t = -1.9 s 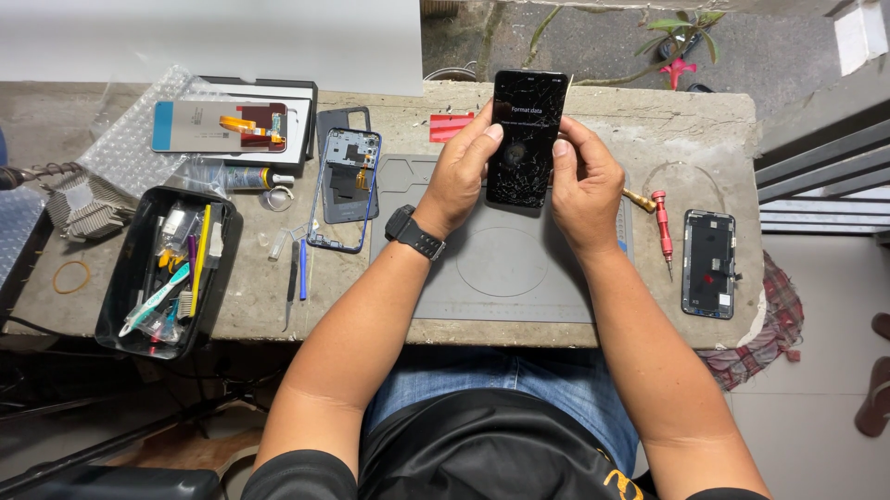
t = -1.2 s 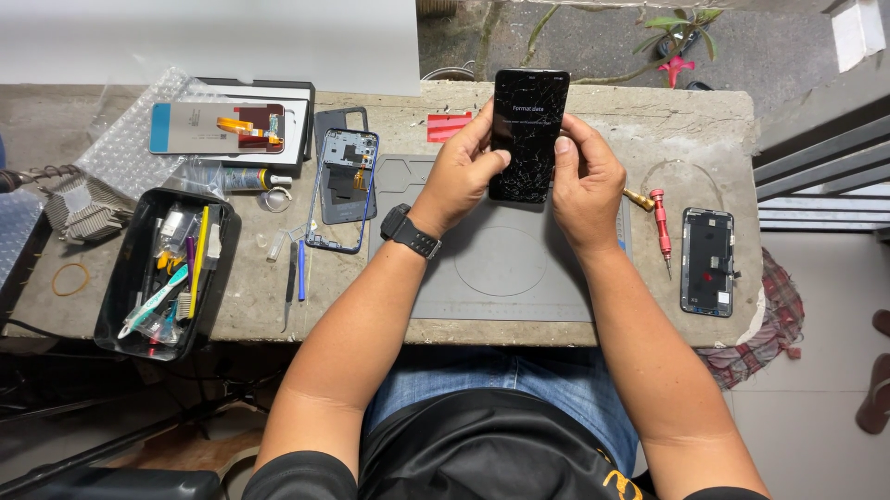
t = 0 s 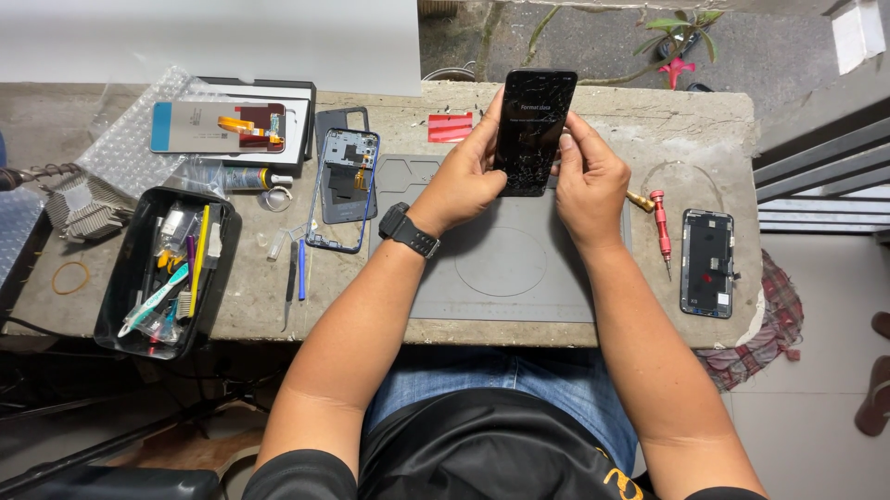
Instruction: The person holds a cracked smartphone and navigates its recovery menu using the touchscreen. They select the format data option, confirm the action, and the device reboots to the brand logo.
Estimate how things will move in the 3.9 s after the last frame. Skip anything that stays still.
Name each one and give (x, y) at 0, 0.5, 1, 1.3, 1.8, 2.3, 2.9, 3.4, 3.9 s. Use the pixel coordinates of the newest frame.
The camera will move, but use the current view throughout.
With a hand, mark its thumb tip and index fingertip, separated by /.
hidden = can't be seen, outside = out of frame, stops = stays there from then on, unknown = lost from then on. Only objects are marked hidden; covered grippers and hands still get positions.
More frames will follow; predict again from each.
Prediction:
cracked black smartphone: (533, 133) (516, 124) (519, 123) (526, 127) (524, 126) (518, 124) (514, 123) (519, 123) (531, 129)
left hand: (501, 177)/(507, 88) (491, 177)/(488, 76) (493, 176)/(493, 78) (499, 180)/(498, 82) (498, 176)/(494, 80) (497, 176)/(490, 81) (493, 173)/(488, 81) (494, 167)/(490, 82) (505, 170)/(502, 90)
right hand: (566, 138)/(563, 110) (533, 179)/(553, 101) (529, 174)/(557, 103) (524, 170)/(561, 101) (535, 162)/(560, 104) (510, 191)/(559, 100) (530, 182)/(552, 100) (530, 178)/(557, 101) (536, 160)/(540, 118)

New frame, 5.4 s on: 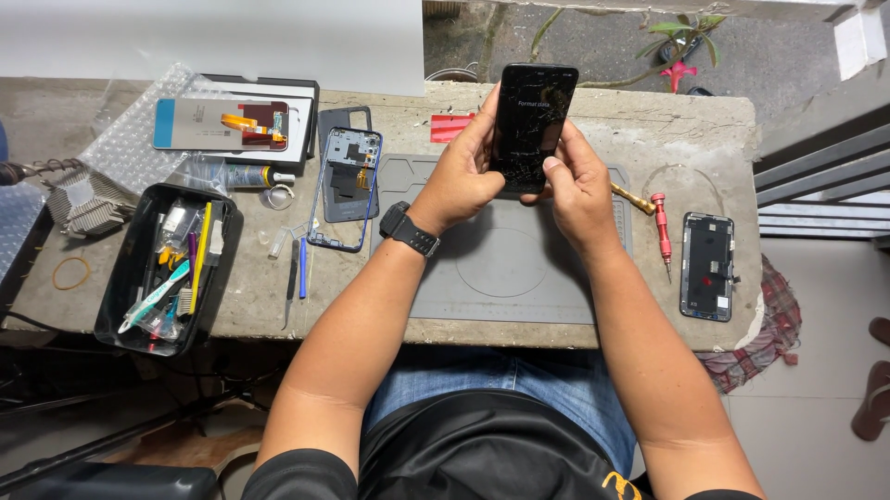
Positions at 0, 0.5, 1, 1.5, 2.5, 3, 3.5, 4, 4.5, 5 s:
cracked black smartphone: (531, 129) (531, 123) (537, 121) (536, 122) (545, 116) (544, 117) (543, 121) (541, 121) stops
right hand: (548, 162)/(547, 109) (551, 158)/(554, 108) (565, 141)/(563, 108) (564, 141)/(562, 108) (576, 139)/(566, 117) (572, 138)/(568, 114) (570, 138)/(565, 119) (570, 140)/(564, 117) (570, 141)/(560, 121) (569, 143)/(558, 125)

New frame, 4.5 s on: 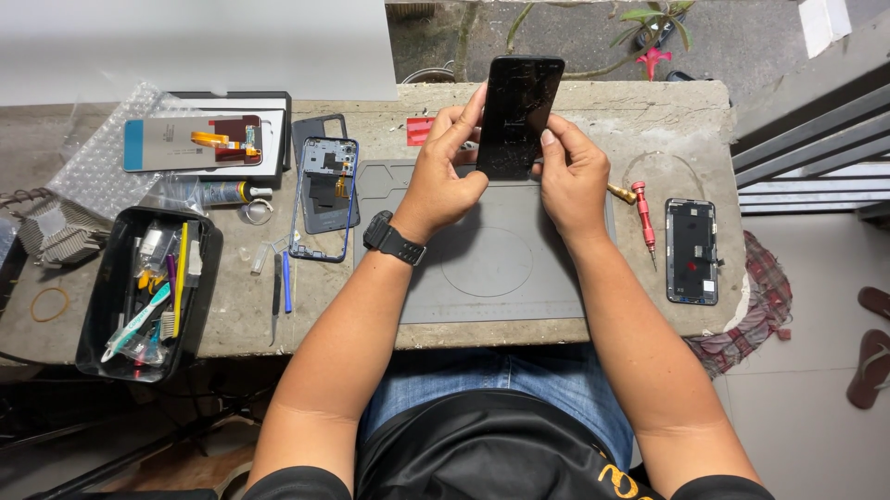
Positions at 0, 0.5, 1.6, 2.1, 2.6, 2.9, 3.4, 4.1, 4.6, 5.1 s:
right hand: (548, 133)/(536, 115) (546, 136)/(534, 118) (529, 135)/(536, 129) (548, 136)/(537, 127) (553, 135)/(546, 111) (552, 136)/(546, 113) (555, 134)/(544, 116) stops

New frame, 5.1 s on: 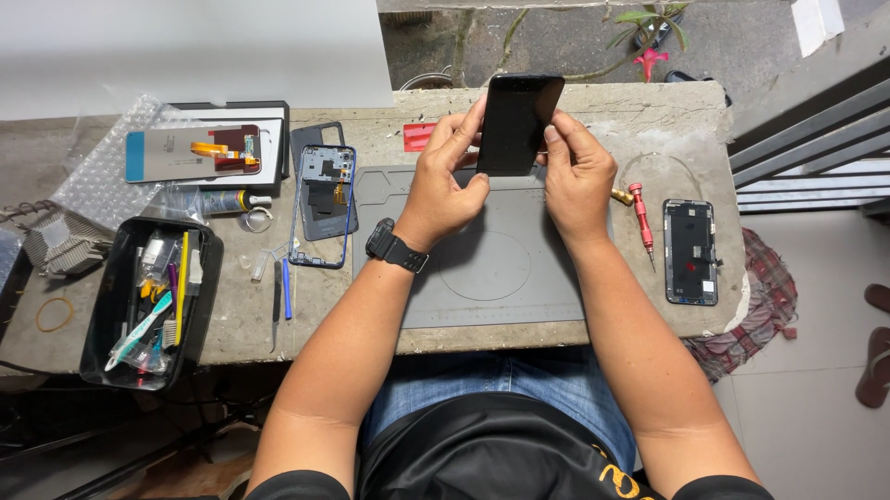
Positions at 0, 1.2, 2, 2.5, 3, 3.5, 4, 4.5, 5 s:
left hand: (475, 176)/(487, 100) (479, 173)/(477, 96) (475, 172)/(485, 101) (472, 170)/(485, 101) (474, 172)/(475, 100) stops

